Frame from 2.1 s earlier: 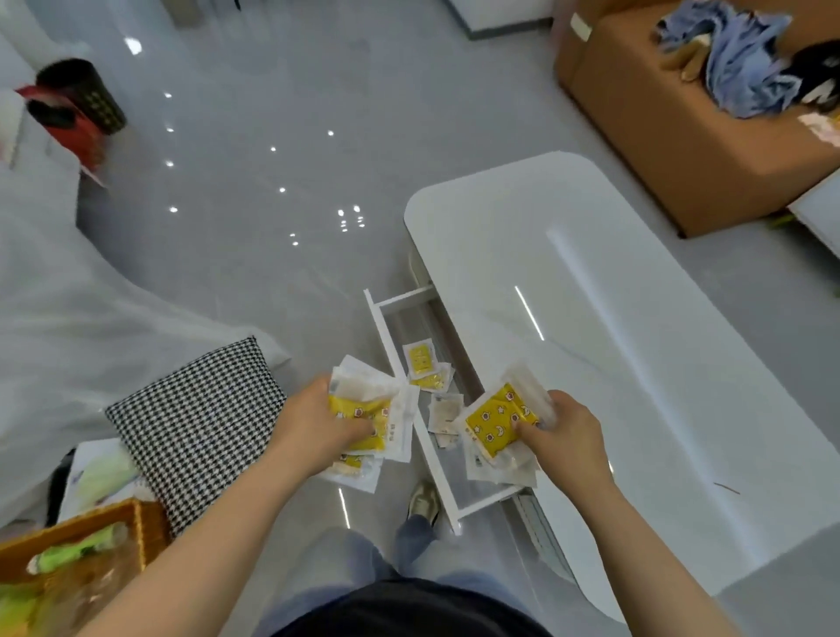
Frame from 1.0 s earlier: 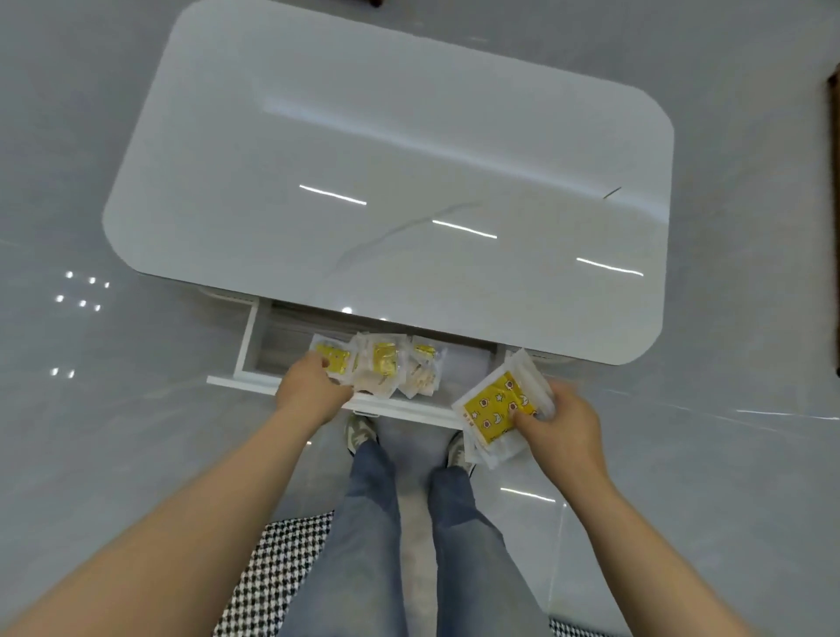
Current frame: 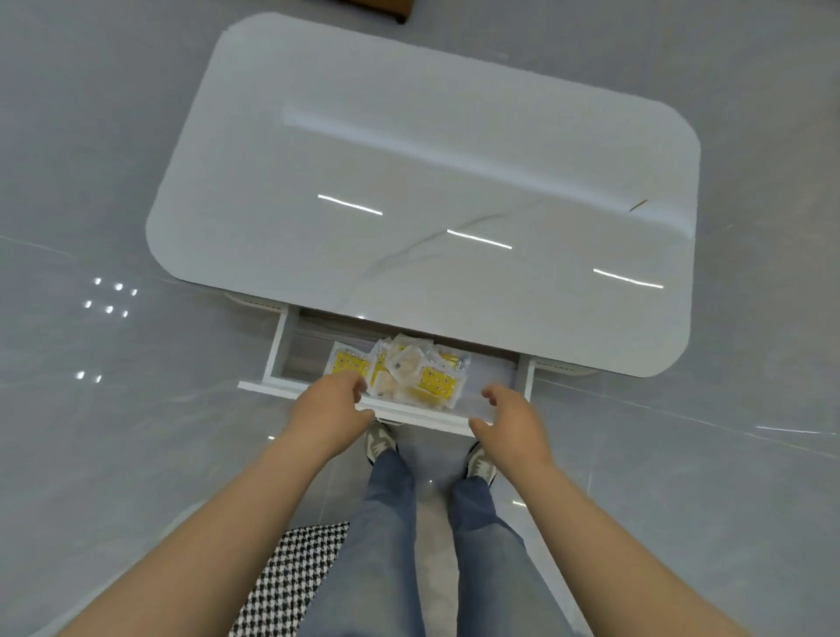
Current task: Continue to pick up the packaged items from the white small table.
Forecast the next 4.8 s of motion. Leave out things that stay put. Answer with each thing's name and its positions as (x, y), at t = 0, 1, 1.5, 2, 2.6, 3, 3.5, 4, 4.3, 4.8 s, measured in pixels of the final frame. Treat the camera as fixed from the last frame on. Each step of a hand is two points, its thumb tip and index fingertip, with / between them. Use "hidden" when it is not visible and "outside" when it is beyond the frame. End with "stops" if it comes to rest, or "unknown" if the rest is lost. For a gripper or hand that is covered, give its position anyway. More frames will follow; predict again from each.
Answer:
left hand: (369, 405)/(365, 381) outside outside outside outside outside outside outside outside outside
right hand: (475, 415)/(484, 385) outside outside outside outside outside outside outside outside outside

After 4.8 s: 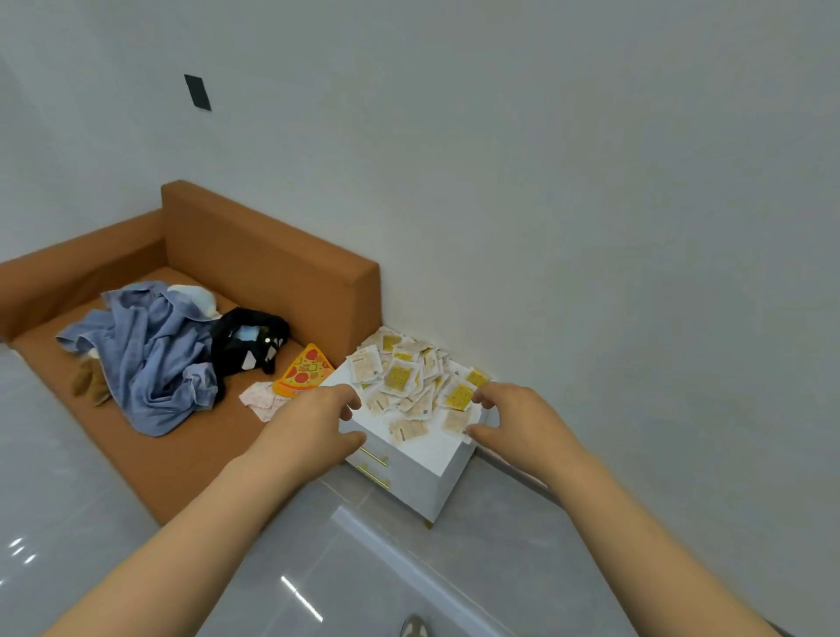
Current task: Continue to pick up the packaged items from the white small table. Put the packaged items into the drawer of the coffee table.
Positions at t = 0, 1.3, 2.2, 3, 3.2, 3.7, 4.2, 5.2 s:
bunch of beige and white packets: hidden (369, 333) (373, 368) (375, 317) (386, 304) (472, 340) outside hidden
bunch of beige packets with one yellow packet: hidden (432, 337) (435, 365) (419, 312) (427, 305) (515, 378) outside hidden
left hand: (363, 425)/(362, 399) (367, 337)/(364, 326) (377, 369)/(373, 355) (380, 316)/(373, 310) (391, 299)/(390, 293) (478, 340)/(483, 324) outside unknown
right hand: (471, 423)/(471, 393) (424, 341)/(440, 340) (428, 366)/(435, 365) (431, 320)/(434, 316) (438, 312)/(438, 315) (522, 399)/(517, 413) outside unknown

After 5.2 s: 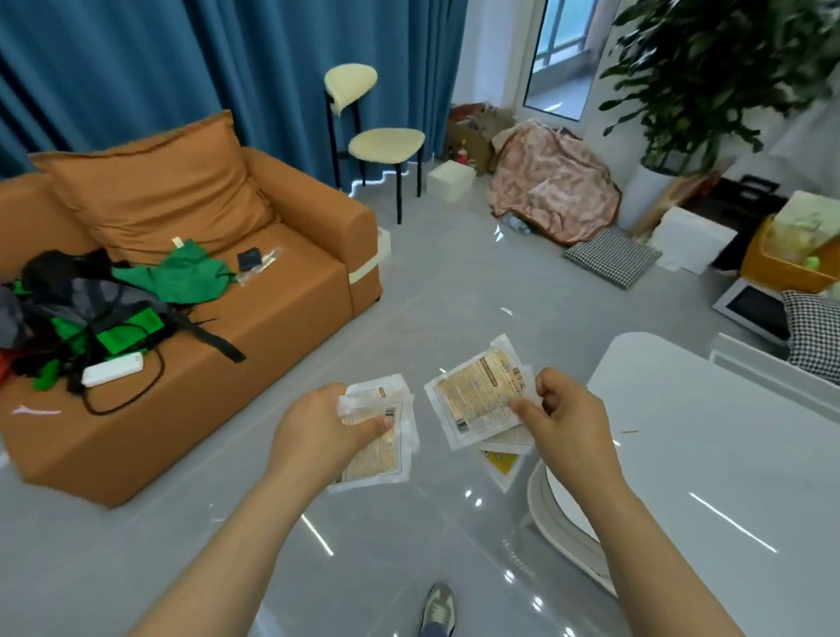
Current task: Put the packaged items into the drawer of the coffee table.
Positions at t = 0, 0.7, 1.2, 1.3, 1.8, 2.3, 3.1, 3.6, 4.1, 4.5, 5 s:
bunch of beige and white packets: (375, 431) (481, 241) (557, 206) (575, 200) (647, 176) (711, 164) (824, 218) outside outside outside outside
bunch of beige packets with one yellow packet: (482, 397) (555, 243) (617, 207) (638, 198) (707, 176) (757, 168) outside outside outside outside outside
left hand: (391, 413)/(368, 410) (496, 220)/(481, 221) (563, 175)/(555, 178) (584, 168)/(576, 172) (661, 148)/(654, 148) (735, 134)/(728, 137) outside outside outside outside outside
right hand: (513, 396)/(538, 413) (576, 244)/(590, 252) (635, 208)/(641, 213) (656, 199)/(661, 204) (725, 177)/(731, 179) (772, 169)/(771, 170) outside outside outside outside outside

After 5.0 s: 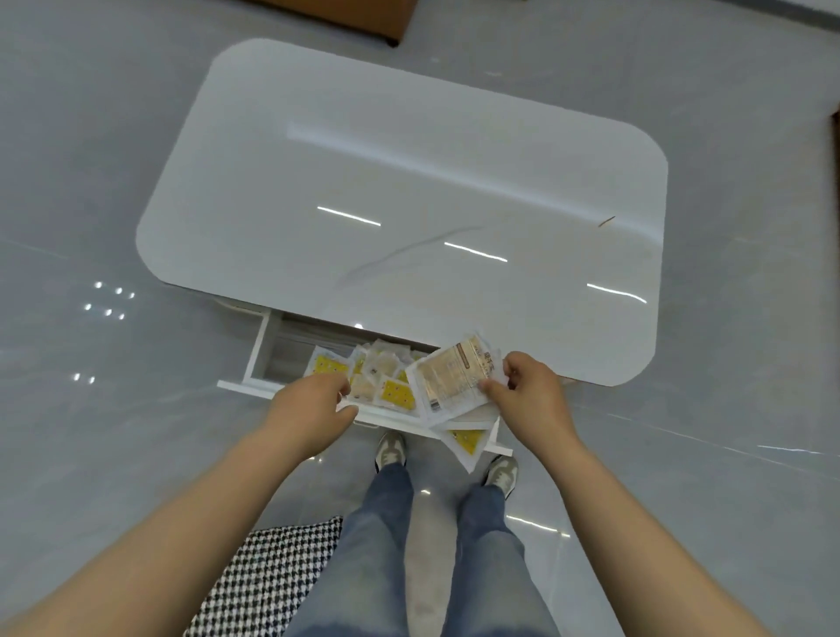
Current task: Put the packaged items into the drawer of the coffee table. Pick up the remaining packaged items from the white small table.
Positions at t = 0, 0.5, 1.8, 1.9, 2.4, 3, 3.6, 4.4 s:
bunch of beige packets with one yellow packet: (454, 382) (431, 397) hidden hidden hidden hidden hidden hidden
left hand: (356, 395)/(350, 380) (306, 397)/(301, 379) outside outside outside outside outside outside
right hand: (483, 380)/(508, 388) (452, 383)/(447, 370) outside outside outside outside outside outside

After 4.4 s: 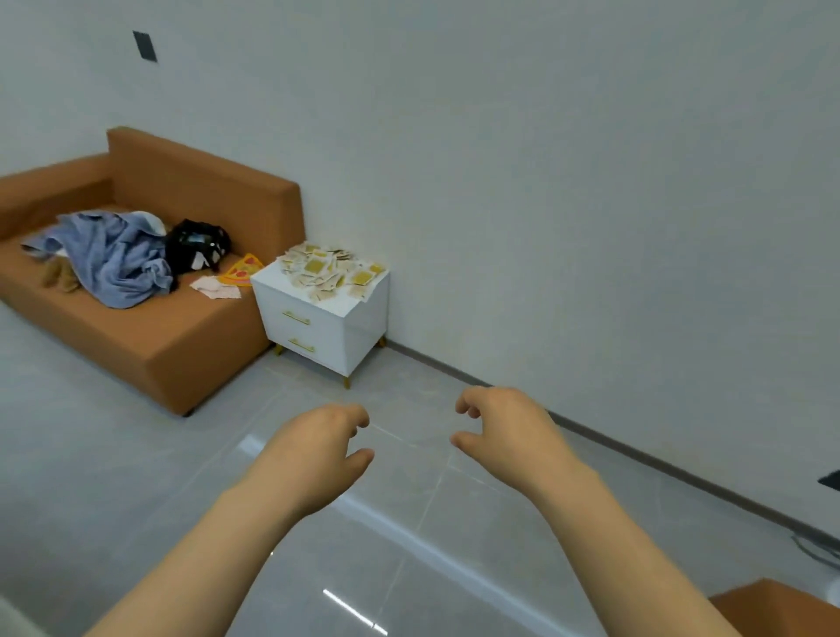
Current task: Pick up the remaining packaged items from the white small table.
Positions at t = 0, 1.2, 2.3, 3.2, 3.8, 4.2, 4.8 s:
fanned bunch of yellow patterned packets: (361, 277) (361, 277) (361, 277) (361, 277) (355, 278) (350, 280) (341, 278)
left hand: (378, 438)/(373, 409) (286, 207)/(287, 206) (302, 219)/(303, 216) (310, 274)/(324, 259) (320, 268)/(322, 257) (321, 264)/(320, 256) (313, 270)/(314, 263)
right hand: (453, 426)/(456, 396) (341, 211)/(344, 209) (344, 232)/(355, 236) (355, 280)/(368, 285) (348, 267)/(362, 280) (344, 275)/(358, 280) (336, 277)/(343, 276)

